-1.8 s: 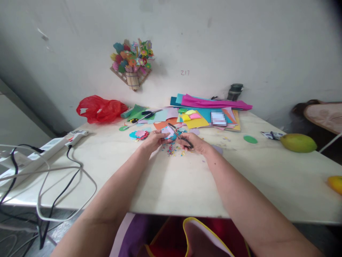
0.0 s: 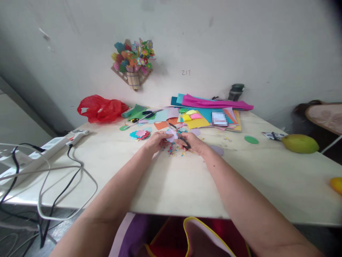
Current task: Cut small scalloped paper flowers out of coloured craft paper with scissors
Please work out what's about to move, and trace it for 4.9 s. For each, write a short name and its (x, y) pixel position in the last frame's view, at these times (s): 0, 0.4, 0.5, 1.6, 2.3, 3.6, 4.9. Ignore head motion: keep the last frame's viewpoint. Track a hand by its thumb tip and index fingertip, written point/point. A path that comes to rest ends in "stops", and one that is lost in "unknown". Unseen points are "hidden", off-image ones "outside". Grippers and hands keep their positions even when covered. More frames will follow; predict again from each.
stack of lilac and blue paper flowers: (171, 136) (171, 136) (170, 136) (175, 143) (170, 134) stops
left hand: (172, 136)/(170, 135) (172, 136)/(169, 135) (172, 136)/(169, 136) (177, 145)/(172, 145) (172, 135)/(171, 134) stops
right hand: (173, 144)/(178, 142) (173, 145)/(177, 141) (173, 145)/(177, 142) (178, 138)/(180, 132) (177, 136)/(180, 136) (174, 144)/(179, 145) (175, 146)/(179, 145)

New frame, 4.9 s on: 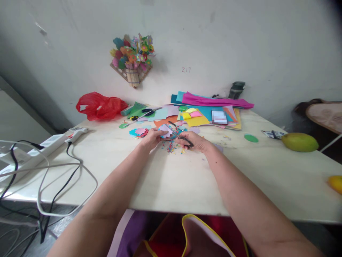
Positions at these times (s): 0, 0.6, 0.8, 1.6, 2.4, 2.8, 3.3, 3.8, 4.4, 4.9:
right hand: (174, 144)/(178, 143) (175, 145)/(178, 143) (175, 145)/(177, 143) (174, 145)/(177, 141) (174, 144)/(177, 141) (173, 144)/(177, 141) (173, 144)/(176, 141) (173, 144)/(176, 141) (173, 144)/(176, 140) (171, 140)/(176, 135)

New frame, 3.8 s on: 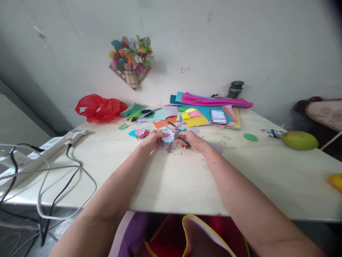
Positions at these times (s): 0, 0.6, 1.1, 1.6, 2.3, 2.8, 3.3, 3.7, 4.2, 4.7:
black-handled scissors: (179, 136) (179, 135) (178, 134) (173, 127) (177, 130) (177, 133) (176, 133) stops
stack of lilac and blue paper flowers: (168, 136) (168, 135) (166, 136) (168, 139) (168, 132) (164, 129) stops
left hand: (168, 135)/(167, 135) (168, 135)/(165, 135) (168, 136)/(165, 135) (170, 140)/(169, 138) (168, 135)/(168, 132) (163, 130)/(163, 129) stops
right hand: (173, 144)/(175, 141) (173, 145)/(176, 141) (171, 141)/(175, 135) (169, 135)/(169, 128) (169, 135)/(174, 130) (170, 135)/(174, 138) (170, 137)/(173, 140) stops

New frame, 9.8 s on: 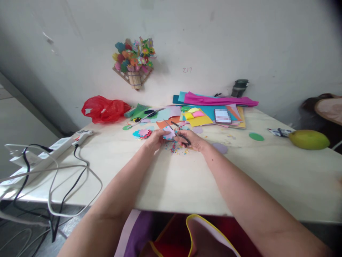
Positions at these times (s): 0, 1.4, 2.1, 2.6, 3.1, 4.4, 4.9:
stack of lilac and blue paper flowers: (169, 133) (168, 133) (169, 134) (174, 140) (173, 135) (167, 130) (167, 130)
left hand: (170, 133)/(169, 132) (169, 133)/(168, 132) (170, 134)/(169, 133) (176, 142)/(174, 141) (174, 137)/(173, 136) (167, 130)/(167, 129) (168, 130)/(168, 129)
right hand: (173, 140)/(176, 138) (172, 141)/(175, 137) (173, 138)/(177, 135) (175, 134)/(179, 129) (177, 135)/(179, 129) (174, 138)/(178, 140) (174, 138)/(178, 140)

